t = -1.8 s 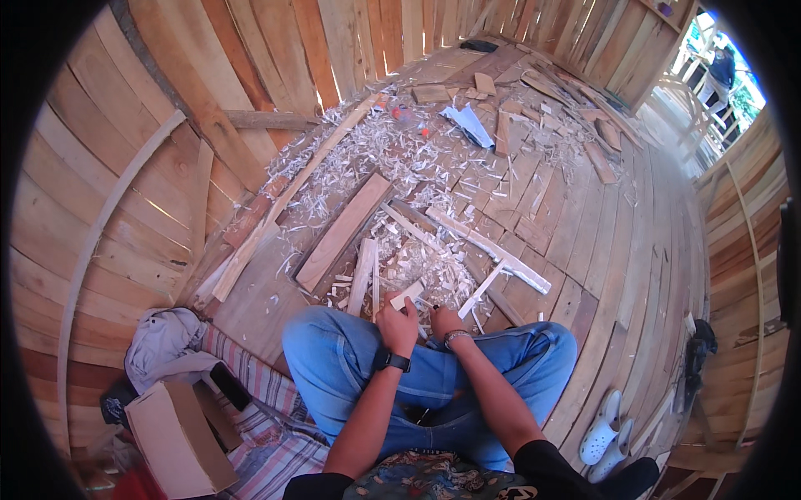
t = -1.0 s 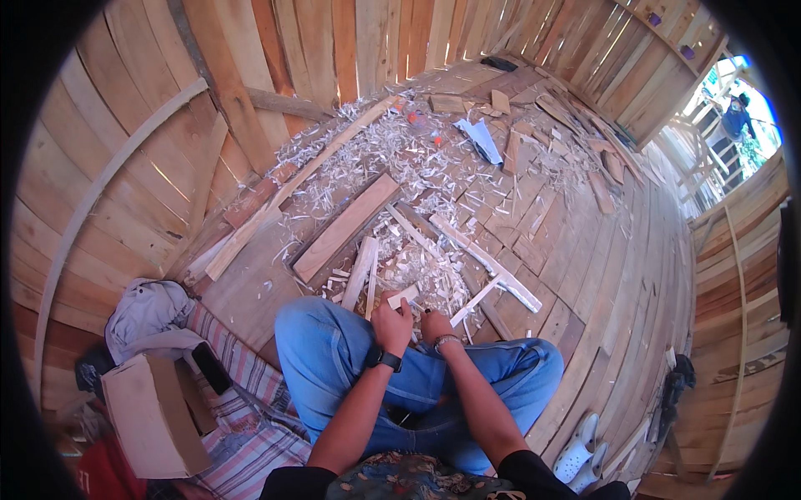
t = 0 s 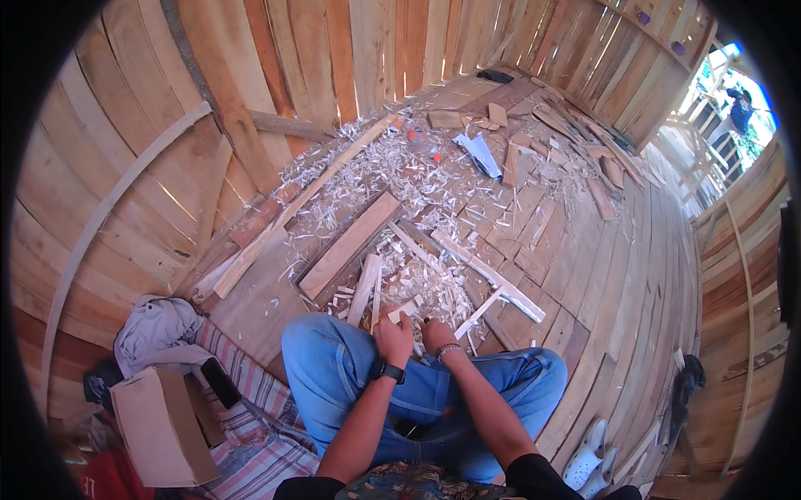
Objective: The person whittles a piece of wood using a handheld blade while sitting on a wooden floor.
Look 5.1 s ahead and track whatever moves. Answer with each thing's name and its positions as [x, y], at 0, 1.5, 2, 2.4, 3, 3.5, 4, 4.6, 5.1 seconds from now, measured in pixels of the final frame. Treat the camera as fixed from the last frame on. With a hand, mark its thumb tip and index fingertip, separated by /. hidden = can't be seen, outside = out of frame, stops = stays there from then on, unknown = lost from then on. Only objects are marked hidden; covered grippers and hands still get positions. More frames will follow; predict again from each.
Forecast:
pale flat wood strip: [404, 311] [407, 310] [426, 309] [406, 313] [426, 309] [409, 308] [405, 310] [414, 308] [403, 310]
curved knife with wooden handle: [424, 317] [425, 316] [443, 316] [423, 317] [446, 322] [428, 318] [422, 317] [434, 318] [425, 321]
left hand: [403, 312]/[397, 308] [406, 314]/[401, 310] [424, 310]/[420, 306] [405, 314]/[400, 310] [421, 314]/[417, 310] [404, 312]/[400, 309] [399, 312]/[396, 310] [408, 314]/[404, 310] [398, 313]/[397, 309]
right hand: [419, 324]/[429, 330] [425, 328]/[429, 327] [445, 327]/[450, 327] [424, 329]/[431, 328] [448, 335]/[450, 334] [432, 331]/[437, 328] [425, 329]/[430, 325] [440, 332]/[441, 331] [426, 339]/[430, 334]

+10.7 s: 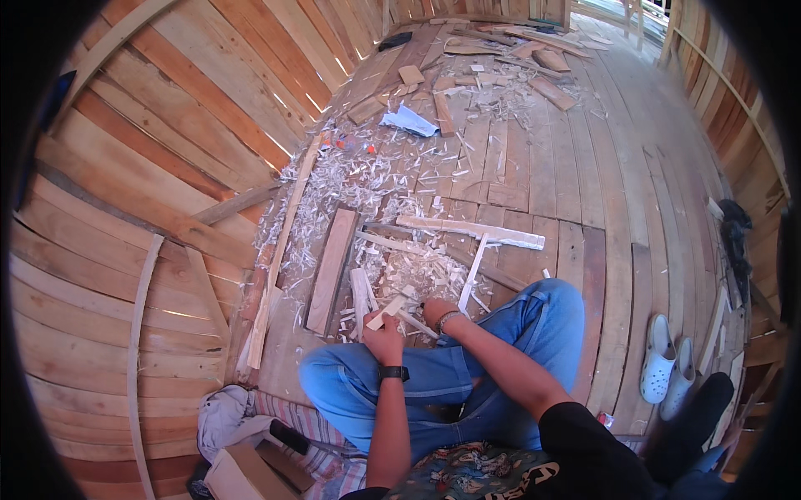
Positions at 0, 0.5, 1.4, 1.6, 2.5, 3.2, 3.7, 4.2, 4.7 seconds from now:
curved knife with wooden handle: [417, 302] [425, 303] [417, 304] [417, 301] [417, 299] [417, 299] [415, 307] [415, 306] [433, 302]
left hand: [388, 315]/[385, 312] [392, 315]/[390, 313] [387, 315]/[385, 312] [387, 316]/[386, 313] [380, 314]/[391, 317] [383, 314]/[395, 320] [384, 315]/[397, 320] [388, 313]/[400, 318] [404, 310]/[408, 321]
right hand: [429, 315]/[432, 312] [436, 318]/[436, 311] [428, 318]/[431, 314] [429, 312]/[431, 307] [428, 307]/[434, 308] [427, 307]/[433, 307] [429, 309]/[432, 310] [428, 307]/[432, 308] [437, 311]/[446, 305]

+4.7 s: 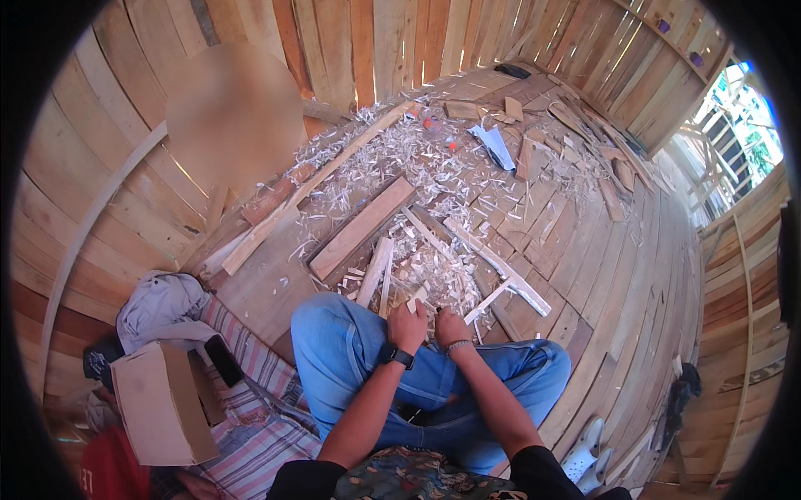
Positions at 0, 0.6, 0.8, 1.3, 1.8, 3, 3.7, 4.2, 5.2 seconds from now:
pale flat wood strip: [417, 300] [414, 300] [426, 297] [415, 298] [436, 288] [497, 334] [495, 333] [490, 334] [476, 319]
curved knife with wooden handle: [436, 307] [434, 307] [446, 309] [433, 309] [486, 267] [562, 279] [567, 282] [558, 279] [534, 274]
left hand: [418, 301]/[412, 312] [416, 301]/[415, 313] [428, 301]/[426, 311] [417, 301]/[413, 311] [411, 308]/[427, 310] [457, 389]/[455, 391] [455, 388]/[448, 387] [452, 389]/[448, 389] [446, 380]/[443, 379]
right hand: [435, 317]/[445, 316] [433, 315]/[443, 315] [444, 316]/[454, 314] [435, 315]/[443, 318] [470, 276]/[466, 288] [528, 295]/[536, 303] [534, 289]/[541, 294] [526, 291]/[534, 294] [499, 311]/[513, 307]

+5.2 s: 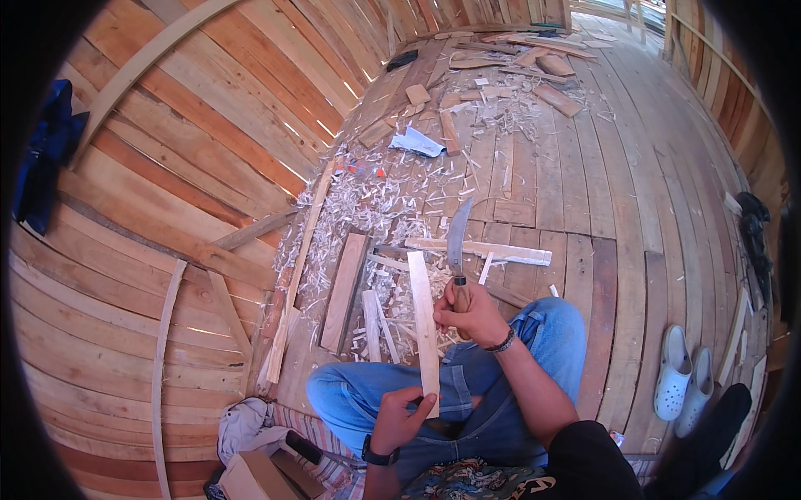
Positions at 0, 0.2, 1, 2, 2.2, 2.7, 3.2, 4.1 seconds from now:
pale flat wood strip: [425, 332] [426, 331] [428, 331] [485, 425] [493, 473] outside outside [308, 254]
curved knife with wooden handle: [456, 260] [457, 259] [458, 259] [563, 368] [600, 466] outside [327, 485] [301, 177]
left hand: [431, 397]/[434, 396] [432, 396]/[435, 395] [435, 396]/[437, 395] [471, 486]/[471, 478] outside outside outside [339, 367]/[338, 364]
right hand: [437, 317]/[453, 303] [438, 316]/[454, 302] [441, 314]/[453, 301] [497, 424]/[528, 406] [498, 493]/[546, 473] outside [367, 499]/[400, 491] [309, 260]/[333, 235]

